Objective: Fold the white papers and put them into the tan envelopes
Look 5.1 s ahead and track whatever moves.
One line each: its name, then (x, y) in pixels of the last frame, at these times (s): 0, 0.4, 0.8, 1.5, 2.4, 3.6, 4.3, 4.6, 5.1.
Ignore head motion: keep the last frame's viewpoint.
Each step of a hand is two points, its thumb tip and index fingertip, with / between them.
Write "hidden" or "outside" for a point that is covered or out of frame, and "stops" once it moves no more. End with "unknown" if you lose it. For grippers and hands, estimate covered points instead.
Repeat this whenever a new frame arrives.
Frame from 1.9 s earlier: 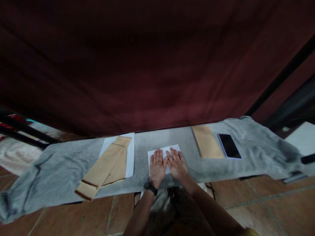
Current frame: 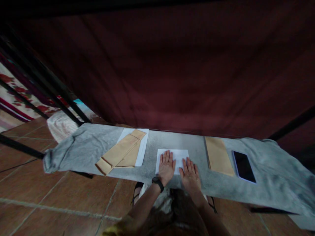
left hand: (174, 162)/(172, 153) (175, 160)/(173, 151) (165, 160)/(161, 152) (165, 162)/(160, 153) (174, 163)/(170, 153) (169, 162)/(164, 153) (181, 162)/(178, 153) (177, 159)/(173, 151) (167, 160)/(162, 152)
right hand: (182, 170)/(183, 161) (183, 171)/(183, 161) (183, 170)/(183, 161) (175, 162)/(176, 154) (180, 164)/(182, 155) (182, 166)/(184, 158) (187, 169)/(187, 159) (186, 168)/(188, 159) (185, 166)/(187, 157)

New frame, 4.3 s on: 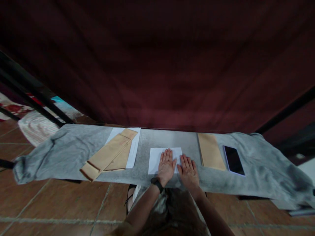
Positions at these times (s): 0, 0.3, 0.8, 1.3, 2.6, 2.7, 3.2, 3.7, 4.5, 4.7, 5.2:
left hand: (174, 161)/(172, 152) (170, 158)/(166, 149) (160, 160)/(155, 151) (160, 160)/(155, 152) (161, 162)/(155, 153) (163, 165)/(158, 155) (167, 178)/(162, 165) (171, 174)/(168, 162) (163, 158)/(159, 150) (161, 159)/(158, 151) (160, 160)/(158, 151)
right hand: (180, 167)/(181, 157) (180, 166)/(181, 157) (179, 164)/(180, 155) (166, 160)/(168, 152) (176, 180)/(175, 168) (176, 180)/(175, 169) (176, 181)/(175, 169) (176, 181)/(175, 169) (176, 178)/(175, 168) (175, 176)/(174, 167) (166, 160)/(166, 153)

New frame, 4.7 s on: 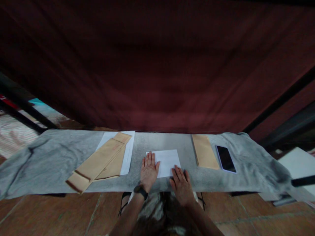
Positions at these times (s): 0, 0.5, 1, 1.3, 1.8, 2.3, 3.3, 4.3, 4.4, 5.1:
folded white paper: (162, 164) (162, 164) (162, 163) (162, 164) (163, 163) (163, 164) (162, 164) (163, 164) (162, 164) (164, 155)
left hand: (158, 163)/(153, 154) (157, 163)/(153, 154) (157, 163)/(154, 154) (157, 163)/(153, 154) (157, 163)/(154, 154) (157, 163)/(152, 155) (172, 186)/(168, 171) (151, 168)/(148, 163) (151, 165)/(148, 161) (160, 163)/(160, 160)
right hand: (172, 179)/(171, 169) (162, 164)/(162, 156) (173, 164)/(175, 155) (178, 166)/(180, 157) (162, 168)/(162, 159) (175, 170)/(177, 160) (175, 172)/(178, 160) (175, 171)/(177, 161) (175, 171)/(177, 161) (172, 166)/(170, 159)

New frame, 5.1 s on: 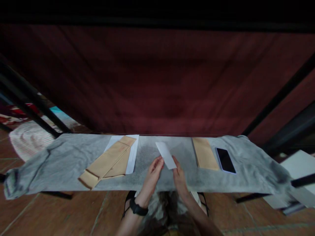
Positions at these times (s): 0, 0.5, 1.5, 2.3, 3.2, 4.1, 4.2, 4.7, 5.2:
folded white paper: (166, 155) (169, 164) (165, 165) stops
left hand: (162, 160)/(162, 158) (159, 171)/(154, 161) (168, 162)/(166, 154) (168, 167)/(166, 158) (163, 173)/(163, 163) (165, 173)/(165, 162) (165, 173)/(165, 162) (160, 164)/(161, 158) (165, 156)/(167, 154)
right hand: (173, 165)/(171, 159) (175, 172)/(171, 177) (174, 177)/(173, 167) (174, 178)/(173, 168) (163, 163)/(162, 158) (172, 182)/(167, 174) (173, 185)/(168, 175) (174, 187)/(169, 176) (174, 186)/(170, 176)

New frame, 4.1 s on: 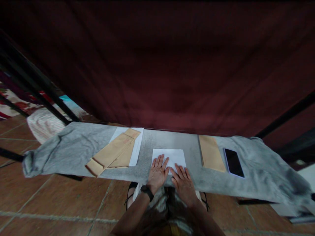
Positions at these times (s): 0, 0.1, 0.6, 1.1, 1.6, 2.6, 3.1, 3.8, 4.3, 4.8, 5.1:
folded white paper: (169, 161) (168, 162) (169, 161) (168, 161) (177, 146) (167, 165) (168, 161) stops
left hand: (168, 168)/(169, 158) (168, 168)/(169, 158) (164, 159)/(164, 153) (169, 152)/(171, 150) (166, 140)/(165, 143) (154, 173)/(160, 172) (156, 167)/(157, 169) (155, 164)/(155, 166) (163, 166)/(165, 159) (169, 172)/(170, 162) (169, 171)/(170, 160)
right hand: (174, 179)/(170, 170) (175, 181)/(170, 171) (176, 183)/(172, 172) (176, 183)/(173, 173) (192, 166)/(194, 159) (185, 181)/(177, 172) (180, 166)/(177, 164) (179, 164)/(179, 159) (178, 165)/(177, 161) (169, 162)/(167, 156) (173, 162)/(173, 154)

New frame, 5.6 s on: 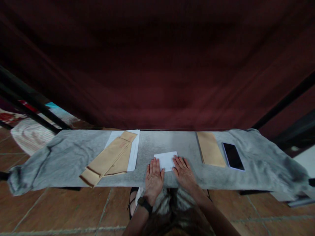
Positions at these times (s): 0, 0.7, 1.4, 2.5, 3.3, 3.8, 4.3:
left hand: (162, 170)/(159, 160) (182, 165)/(181, 156) (161, 163)/(157, 154) (174, 166)/(171, 156) (173, 169)/(176, 167) (160, 166)/(157, 173) (157, 168)/(156, 165)
right hand: (175, 168)/(173, 159) (180, 176)/(176, 168) (180, 176)/(176, 167) (180, 175)/(176, 166) (184, 175)/(182, 164) (176, 169)/(177, 162) (178, 165)/(178, 154)

